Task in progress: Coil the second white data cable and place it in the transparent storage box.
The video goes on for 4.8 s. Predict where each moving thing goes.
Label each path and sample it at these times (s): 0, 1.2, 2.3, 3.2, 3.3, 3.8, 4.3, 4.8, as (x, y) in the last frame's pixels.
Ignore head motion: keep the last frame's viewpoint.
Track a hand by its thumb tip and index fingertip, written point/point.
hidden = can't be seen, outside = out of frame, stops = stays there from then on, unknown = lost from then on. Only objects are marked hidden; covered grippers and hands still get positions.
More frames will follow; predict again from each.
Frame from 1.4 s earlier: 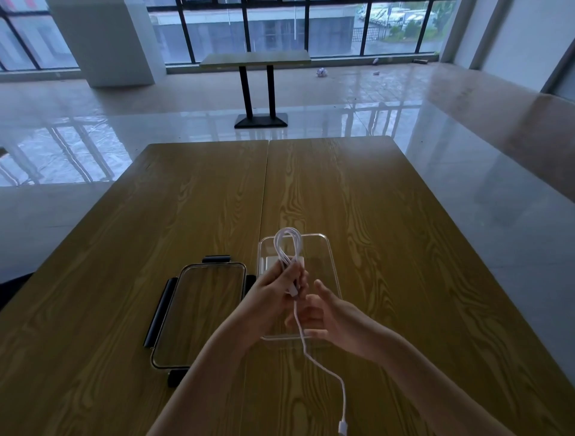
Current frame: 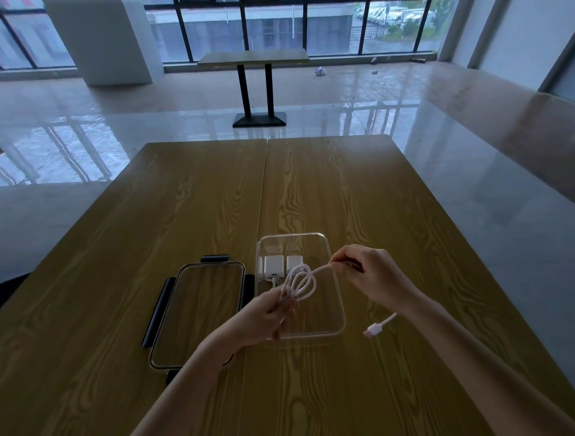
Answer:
white data cable: (296, 285) (291, 261) (307, 262) (334, 292) (339, 305) (310, 271) (286, 274) (330, 301)
left hand: (299, 299)/(301, 311) (286, 270)/(288, 283) (303, 267)/(306, 282) (328, 295)/(331, 296) (332, 307)/(338, 307) (306, 278)/(312, 286) (279, 273)/(279, 276) (317, 299)/(331, 288)
right hand: (328, 266)/(325, 261) (304, 290)/(299, 294) (315, 278)/(309, 291) (321, 274)/(320, 271) (322, 281)/(321, 278) (317, 286)/(308, 300) (312, 301)/(309, 308) (322, 261)/(319, 264)

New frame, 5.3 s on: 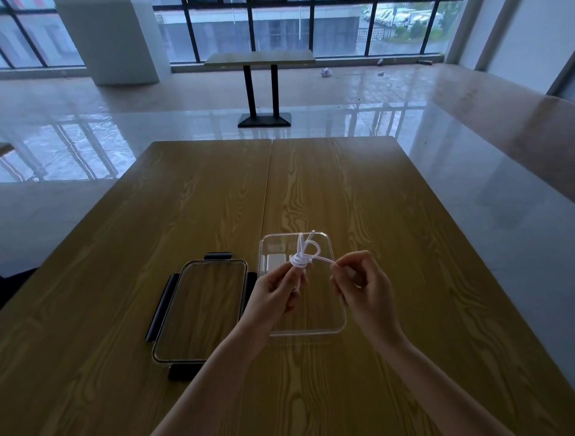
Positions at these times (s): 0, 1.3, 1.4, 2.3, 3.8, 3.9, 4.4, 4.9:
white data cable: (301, 259) (308, 270) (308, 273) (315, 284) (310, 279) (309, 278) (289, 281) (295, 284)
left hand: (301, 269)/(312, 281) (307, 287)/(307, 268) (308, 287)/(307, 266) (306, 291)/(314, 270) (315, 288)/(311, 278) (315, 287)/(311, 278) (289, 272)/(286, 272) (295, 280)/(295, 276)
right hand: (327, 269)/(333, 269) (310, 277)/(307, 293) (309, 275)/(305, 294) (326, 274)/(320, 282) (328, 258)/(328, 276) (327, 259)/(326, 276) (292, 285)/(293, 278) (295, 281)/(296, 276)

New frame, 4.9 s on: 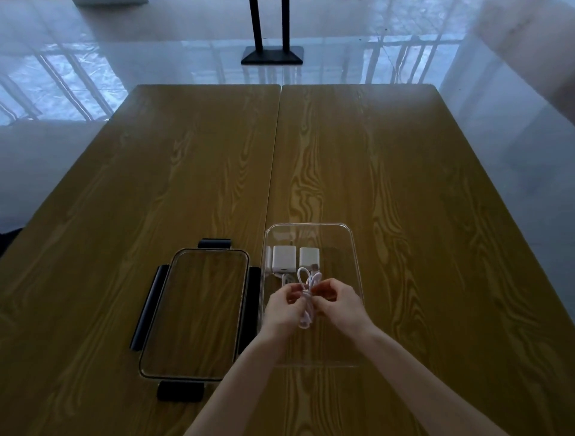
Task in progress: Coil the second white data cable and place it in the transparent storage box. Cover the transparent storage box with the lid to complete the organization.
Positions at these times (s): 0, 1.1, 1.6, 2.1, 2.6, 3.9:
clear lid with black latches: (196, 313) (196, 313) (196, 313) (196, 313) (194, 315) (154, 321)
left hand: (308, 294)/(308, 285) (303, 290)/(303, 280) (198, 299)/(211, 292) (142, 310)/(146, 295) (148, 320)/(137, 304) (87, 322)/(90, 315)
right hand: (308, 294)/(309, 286) (315, 290)/(307, 287) (272, 283)/(264, 277) (210, 308)/(222, 285) (217, 316)/(248, 292) (210, 314)/(217, 293)

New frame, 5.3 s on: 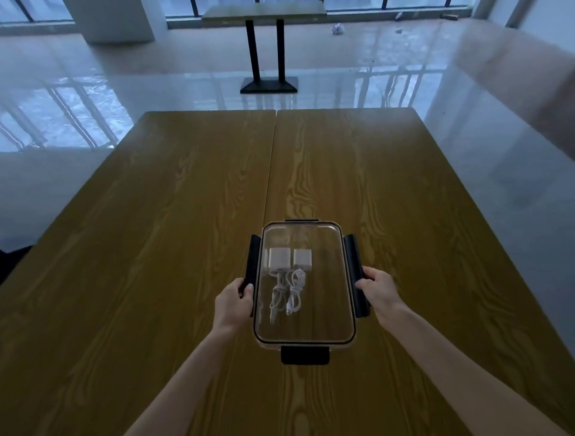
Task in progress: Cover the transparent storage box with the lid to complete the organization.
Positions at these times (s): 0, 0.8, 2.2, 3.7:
left hand: (249, 283)/(243, 277) (249, 289)/(246, 287) (303, 349)/(268, 285) (302, 344)/(280, 284)
right hand: (358, 282)/(357, 268) (360, 292)/(360, 281) (311, 341)/(341, 280) (297, 234)/(307, 208)

